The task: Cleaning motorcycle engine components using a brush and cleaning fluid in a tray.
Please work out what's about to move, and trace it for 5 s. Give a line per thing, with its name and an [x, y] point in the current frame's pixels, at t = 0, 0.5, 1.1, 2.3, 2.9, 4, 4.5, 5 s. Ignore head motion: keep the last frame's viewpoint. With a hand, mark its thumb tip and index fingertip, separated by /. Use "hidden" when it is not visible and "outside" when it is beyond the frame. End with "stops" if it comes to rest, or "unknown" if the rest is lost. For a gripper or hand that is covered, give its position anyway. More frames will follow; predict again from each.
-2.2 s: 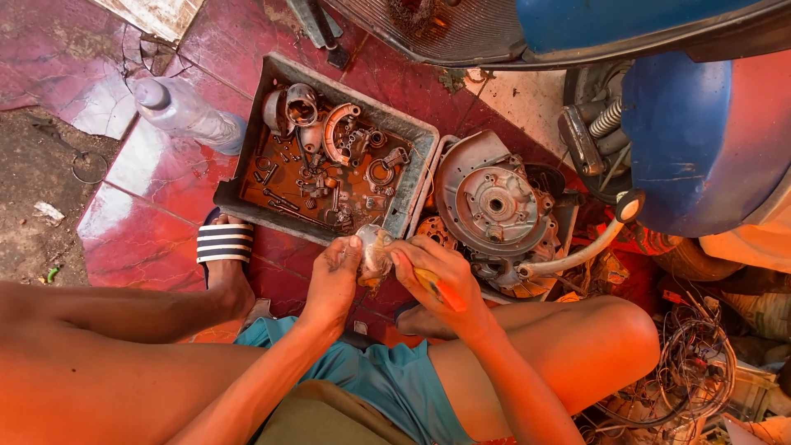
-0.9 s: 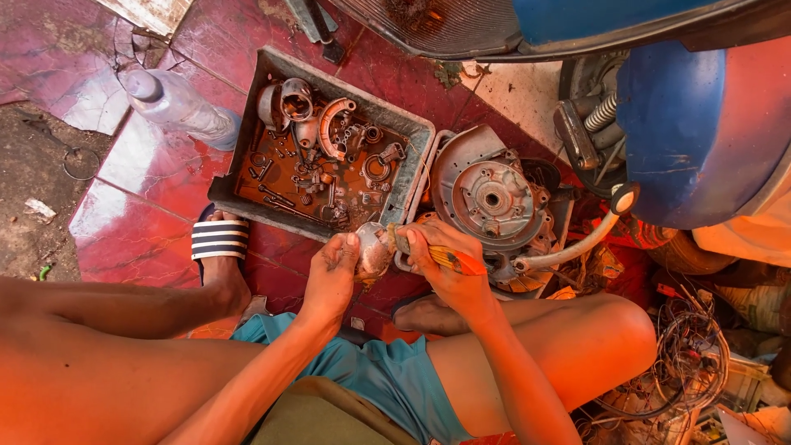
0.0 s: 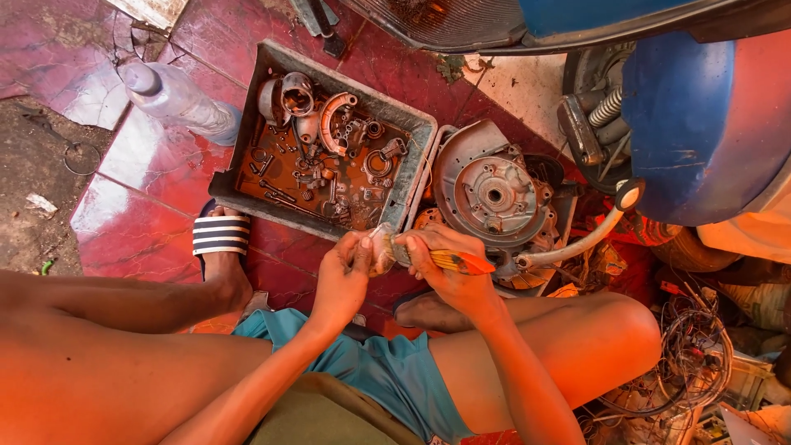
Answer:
small silver metal engine part: [379, 250] [378, 252] [379, 257] [379, 258] [374, 248] [356, 200] [352, 201] [360, 205]
yellow paintbrush with red tip: [439, 258] [427, 255] [428, 250] [416, 248] [405, 266] [413, 265] [413, 270] [430, 255]
left hand: [366, 239]/[383, 241] [365, 241]/[377, 235] [369, 250]/[381, 243] [371, 254]/[380, 246] [367, 249]/[374, 241] [335, 203]/[338, 192] [328, 204]/[336, 194] [338, 210]/[346, 196]
right hand: [412, 242]/[398, 239] [403, 247]/[393, 253] [402, 238]/[392, 246] [398, 233]/[388, 230] [387, 260]/[373, 253] [386, 246]/[373, 238] [388, 256]/[376, 243] [404, 235]/[390, 228]

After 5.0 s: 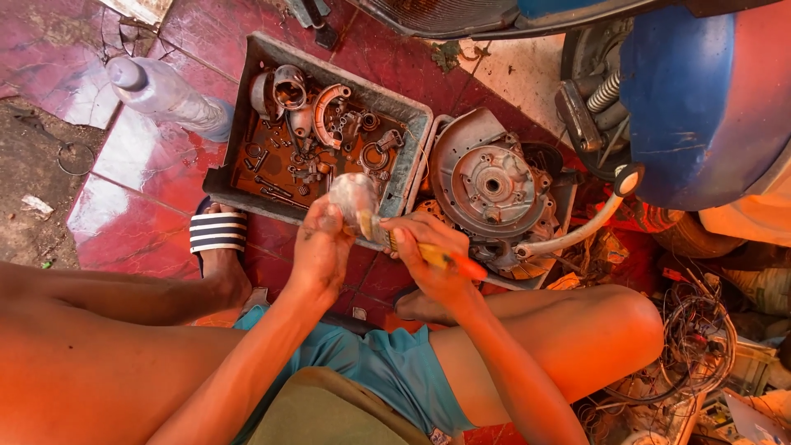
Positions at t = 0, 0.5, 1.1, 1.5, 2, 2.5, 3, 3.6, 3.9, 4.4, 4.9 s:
small silver metal engine part: [353, 200] [370, 216] [373, 227] [373, 225] [371, 235] [371, 235] [370, 237] [360, 234] [354, 234] stops
yellow paintbrush with red tip: [424, 250] [432, 246] [424, 234] [417, 235] [435, 209] [440, 206] [436, 205] [439, 225] [421, 237] [414, 244] [415, 250]
left hand: [332, 206]/[339, 192] [349, 217]/[364, 202] [353, 212]/[360, 198] [344, 209]/[367, 202] [348, 213]/[357, 201] [327, 224]/[336, 211] [352, 219]/[350, 203] [352, 218]/[351, 227] [356, 217]/[348, 213] [339, 219]/[337, 236] [339, 217]/[343, 228]
right hand: [397, 230]/[383, 223] [398, 226]/[386, 225] [395, 212]/[388, 216] [381, 224]/[380, 233] [417, 191]/[396, 193] [423, 186]/[403, 189] [422, 187]/[402, 188] [416, 205]/[402, 206] [394, 220]/[387, 209] [411, 224]/[406, 259] [408, 226]/[405, 255]

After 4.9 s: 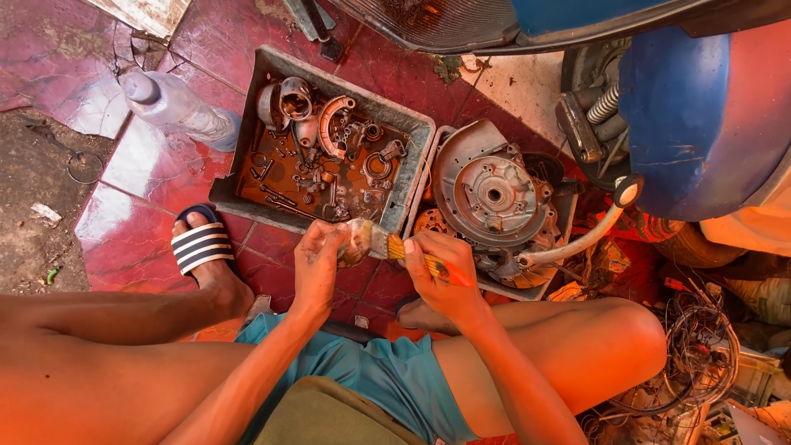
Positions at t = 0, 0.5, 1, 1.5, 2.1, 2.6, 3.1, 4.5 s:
small silver metal engine part: [353, 242] [353, 248] [351, 249] [347, 250] [336, 241] [332, 241] [330, 239] [341, 239]
yellow paintbrush with red tip: [418, 257] [422, 231] [421, 235] [419, 234] [383, 274] [384, 278] [398, 243] [395, 256]
left hand: [344, 224]/[347, 235] [341, 226]/[336, 251] [337, 223]/[334, 243] [340, 224]/[334, 239] [318, 217]/[318, 229] [314, 217]/[315, 229] [323, 216]/[320, 223] [329, 216]/[322, 228]
right hand: [412, 234]/[408, 263] [425, 212]/[410, 249] [418, 221]/[405, 239] [411, 221]/[403, 233] [369, 266]/[378, 255] [375, 271]/[376, 263] [415, 227]/[384, 250] [387, 250]/[389, 238]

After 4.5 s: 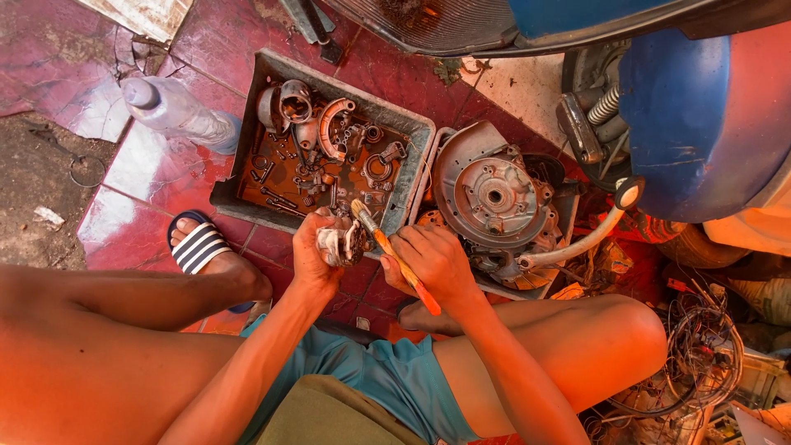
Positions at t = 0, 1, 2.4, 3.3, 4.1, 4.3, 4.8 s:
small silver metal engine part: [341, 241] [333, 242] [356, 253] [339, 247] [335, 246] [334, 247] [340, 245]
yellow paintbrush with red tip: [395, 257] [415, 252] [428, 234] [414, 248] [407, 257] [408, 255] [419, 257]
left hand: [329, 218]/[323, 230] [327, 216]/[322, 225] [352, 233]/[344, 248] [329, 221]/[324, 239] [324, 223]/[323, 238] [326, 224]/[325, 236] [323, 226]/[315, 239]
right hand: [387, 252]/[390, 240] [419, 239]/[412, 282] [428, 219]/[416, 256] [410, 232]/[404, 272] [401, 244]/[396, 261] [403, 236]/[395, 264] [416, 238]/[402, 272]

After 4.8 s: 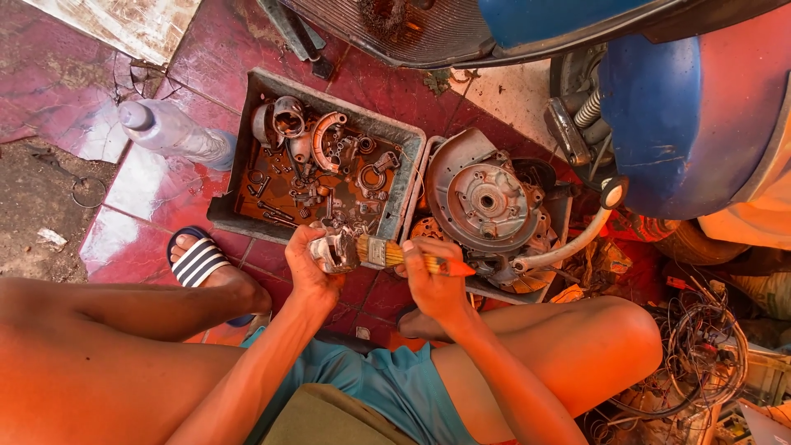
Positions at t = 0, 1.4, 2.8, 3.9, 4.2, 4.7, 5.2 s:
left hand: [317, 232]/[310, 245] [320, 238]/[313, 251] [300, 225]/[305, 238] [297, 211]/[319, 214] [300, 212]/[322, 217] [295, 207]/[312, 224] [302, 210]/[313, 237]
right hand: [408, 240]/[396, 274] [414, 242]/[388, 271] [416, 239]/[410, 263] [410, 232]/[386, 263] [413, 228]/[397, 267] [410, 233]/[394, 268] [407, 234]/[392, 273]

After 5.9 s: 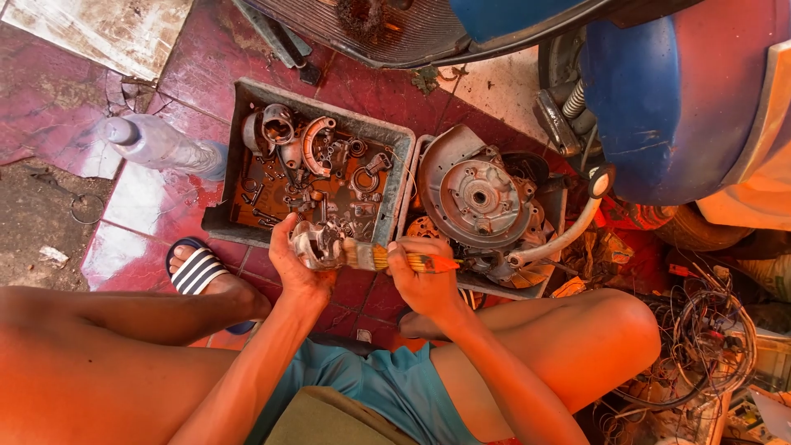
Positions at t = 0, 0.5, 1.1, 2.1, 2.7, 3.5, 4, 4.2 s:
small silver metal engine part: [319, 245] [317, 238] [319, 219] [322, 217] [323, 223] [328, 224] [340, 230] [342, 232]
yellow paintbrush with red tip: [400, 260] [400, 250] [419, 225] [416, 221] [408, 215] [412, 217] [406, 224] [405, 226]
left hand: [289, 215]/[301, 244] [284, 213]/[300, 218] [281, 198]/[306, 194] [274, 215]/[295, 196] [268, 220]/[293, 201] [294, 205]/[318, 198] [311, 212]/[335, 212] [317, 216]/[338, 216]
right hand: [391, 237]/[387, 266] [399, 227]/[401, 264] [419, 206]/[402, 245] [415, 205]/[397, 243] [406, 189]/[388, 230] [412, 194]/[388, 233] [399, 200]/[385, 239] [396, 199]/[383, 240]

